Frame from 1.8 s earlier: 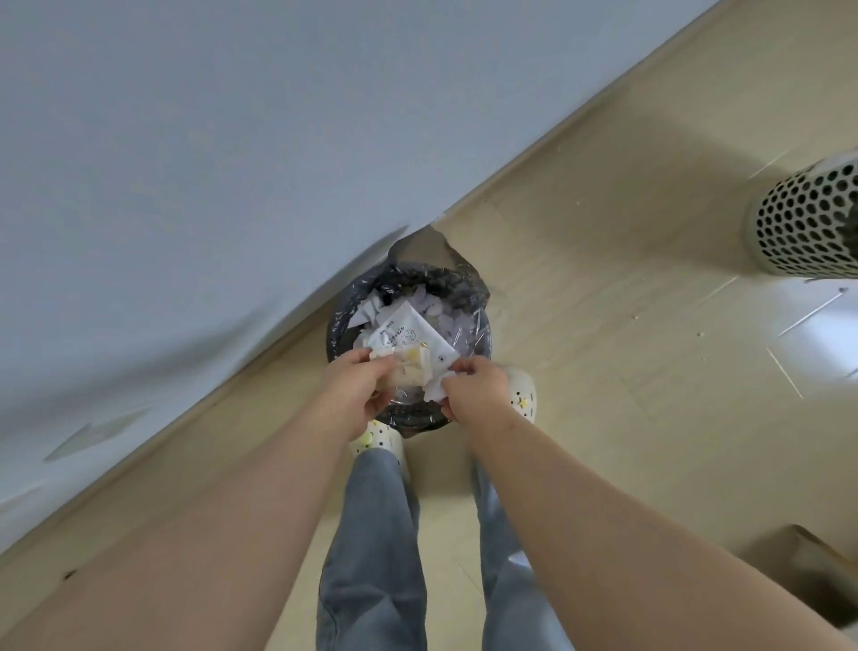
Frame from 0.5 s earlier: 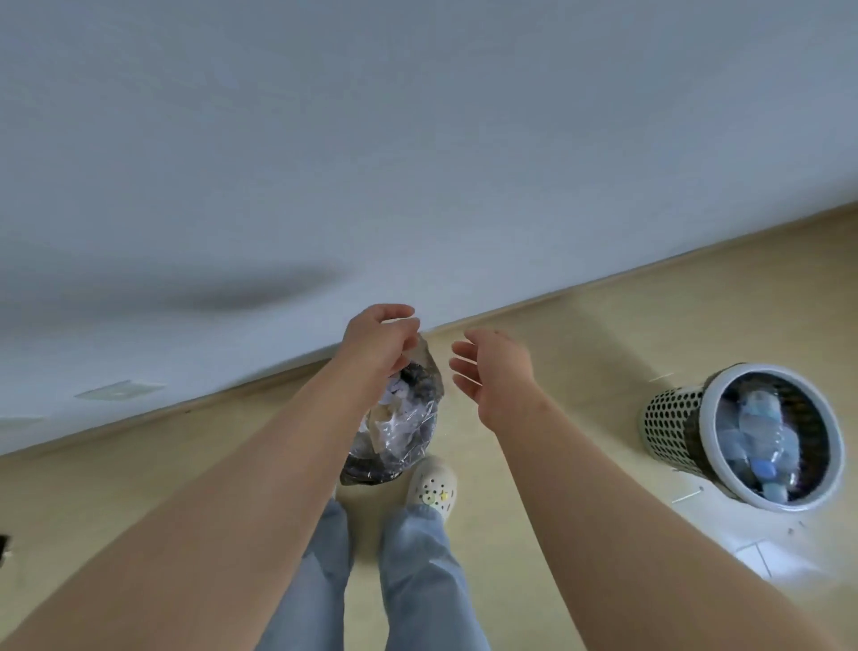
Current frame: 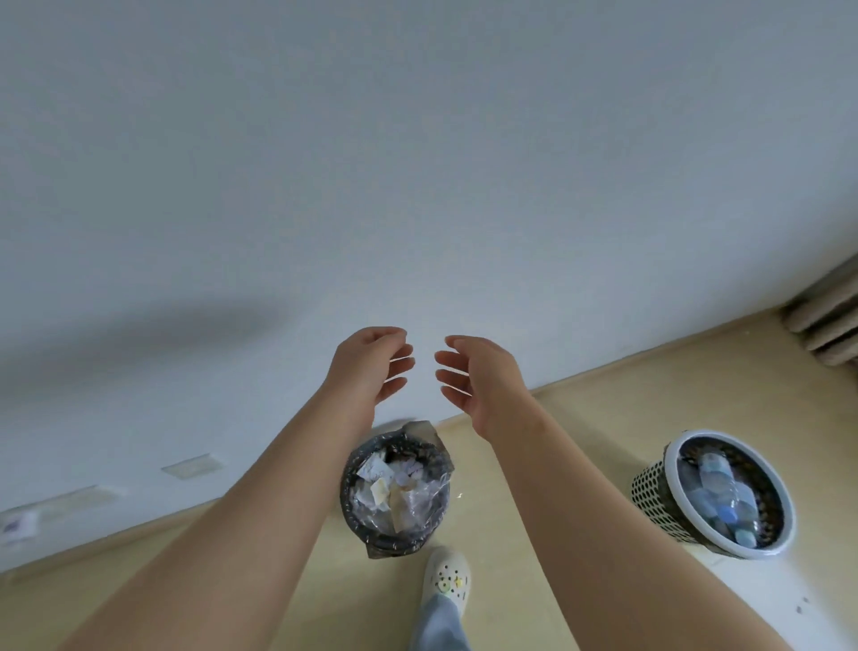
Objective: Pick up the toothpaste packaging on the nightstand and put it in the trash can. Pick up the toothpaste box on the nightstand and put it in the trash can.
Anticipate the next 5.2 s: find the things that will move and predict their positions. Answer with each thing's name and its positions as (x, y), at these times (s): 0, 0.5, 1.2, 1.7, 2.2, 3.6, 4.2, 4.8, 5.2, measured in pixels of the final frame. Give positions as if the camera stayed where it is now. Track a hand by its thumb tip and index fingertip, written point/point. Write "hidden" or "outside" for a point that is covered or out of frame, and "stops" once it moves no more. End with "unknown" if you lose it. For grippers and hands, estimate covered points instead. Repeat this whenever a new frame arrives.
left hand: (399, 333)/(405, 330) (80, 267)/(88, 259) unknown
right hand: (457, 347)/(442, 341) (285, 283)/(264, 280) unknown

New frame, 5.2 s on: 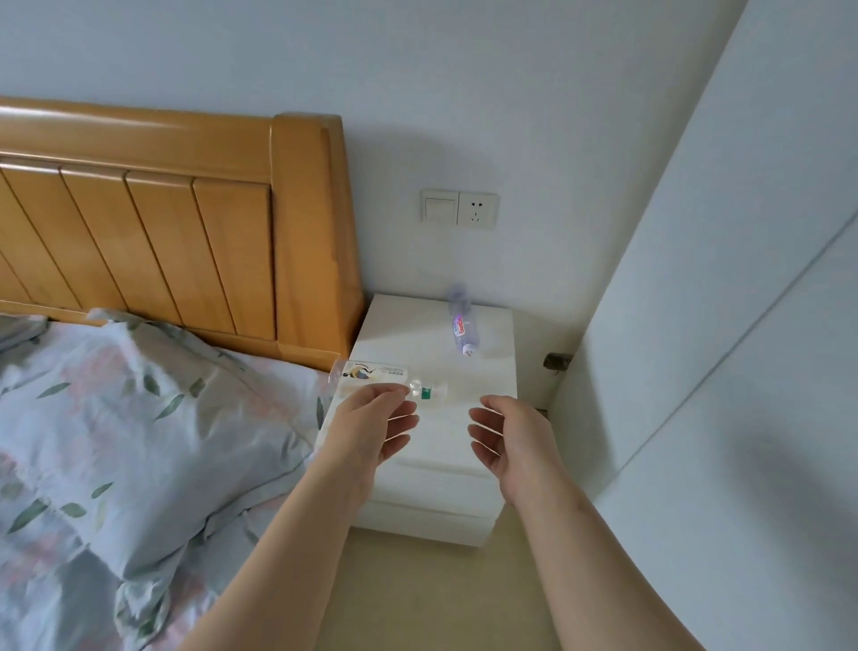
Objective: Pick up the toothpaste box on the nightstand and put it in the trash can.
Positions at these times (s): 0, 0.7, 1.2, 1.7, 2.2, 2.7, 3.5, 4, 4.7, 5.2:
clear bottle with white illustrated label: (379, 377) (379, 377) (379, 377) (379, 377) (379, 343) (381, 337) (381, 267) (341, 270) outside hidden
purple-tinted Ganten bottle: (463, 322) (463, 322) (463, 322) (463, 322) (461, 317) (458, 316) (442, 264) (414, 245) outside hidden
left hand: (398, 393)/(408, 390) (428, 330)/(434, 331) (435, 373)/(423, 388) (435, 371)/(433, 388) (432, 366)/(425, 376) (432, 368)/(425, 371) (410, 306)/(403, 309) (397, 303)/(387, 311) outside unknown
right hand: (484, 404)/(476, 401) (473, 343)/(467, 346) (480, 334)/(477, 333) (489, 348)/(484, 346) (460, 343)/(468, 351) (452, 348)/(456, 347) (433, 300)/(436, 303) (427, 291)/(423, 296) (44, 611)/(67, 601) unknown

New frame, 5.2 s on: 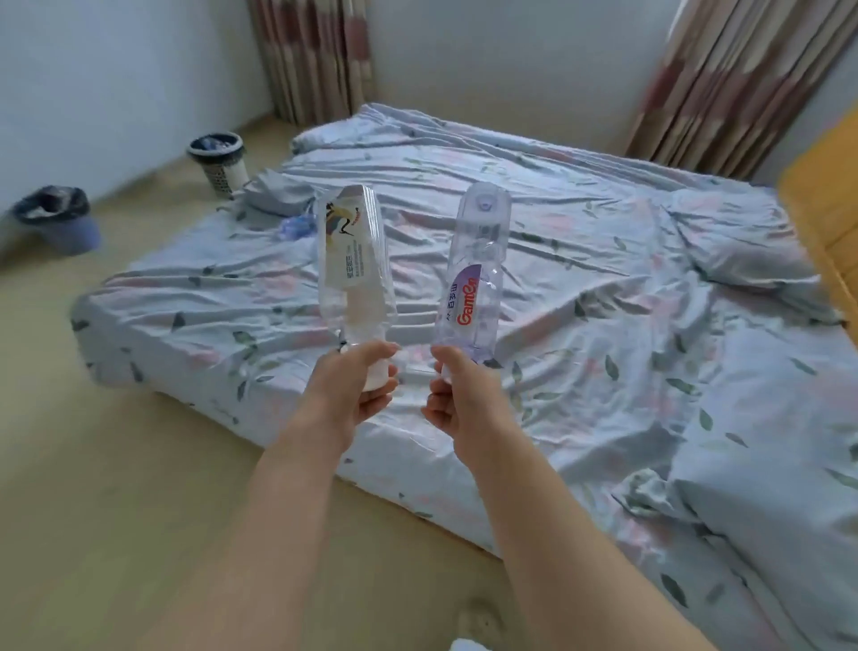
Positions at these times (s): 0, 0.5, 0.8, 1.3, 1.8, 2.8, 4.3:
clear bottle with white illustrated label: (355, 268) (52, 215) outside outside outside outside (132, 44)
purple-tinted Ganten bottle: (473, 275) (166, 185) outside outside outside outside (161, 57)
left hand: (397, 347)/(395, 351) (118, 258)/(116, 263) outside outside outside outside (134, 55)/(130, 55)
right hand: (426, 358)/(436, 368) (159, 262)/(171, 263) outside outside outside outside (139, 56)/(140, 58)

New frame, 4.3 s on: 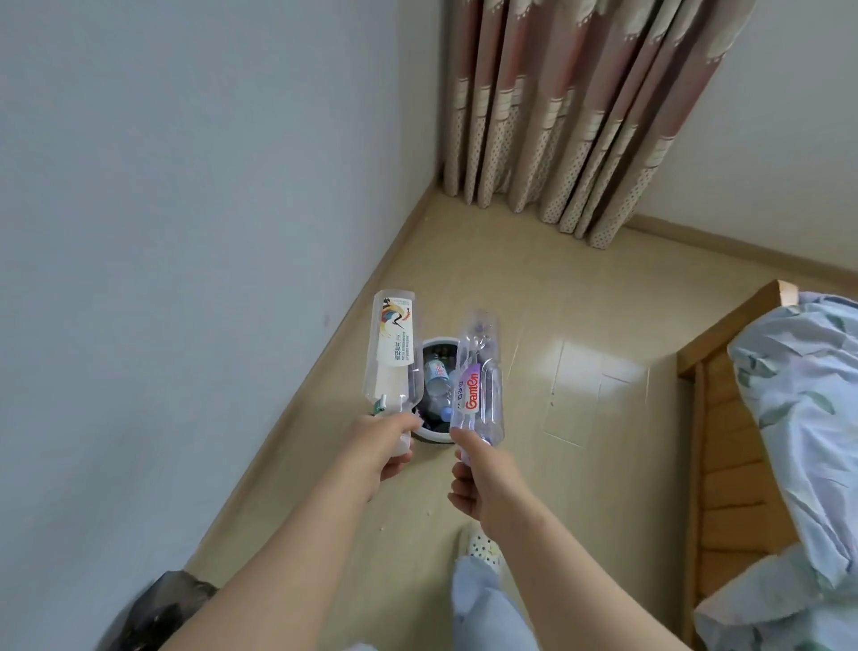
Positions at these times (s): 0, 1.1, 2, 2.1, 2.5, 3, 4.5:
clear bottle with white illustrated label: (394, 356) (424, 373) (428, 387) stops
perforated waste basket with pale rim: (442, 389) (442, 389) (442, 389) (442, 389) (442, 389) (445, 397) (236, 537)
left hand: (421, 421)/(412, 428) (440, 392)/(437, 412) (436, 399)/(420, 419) (434, 397)/(413, 418) (443, 404)/(422, 411) (414, 411)/(423, 414) (205, 630)/(204, 625)
right hand: (447, 436)/(453, 452) (475, 382)/(486, 386) (476, 389)/(496, 392) (475, 380)/(495, 380) (468, 385)/(474, 387) (474, 378)/(492, 378) (267, 533)/(278, 506)

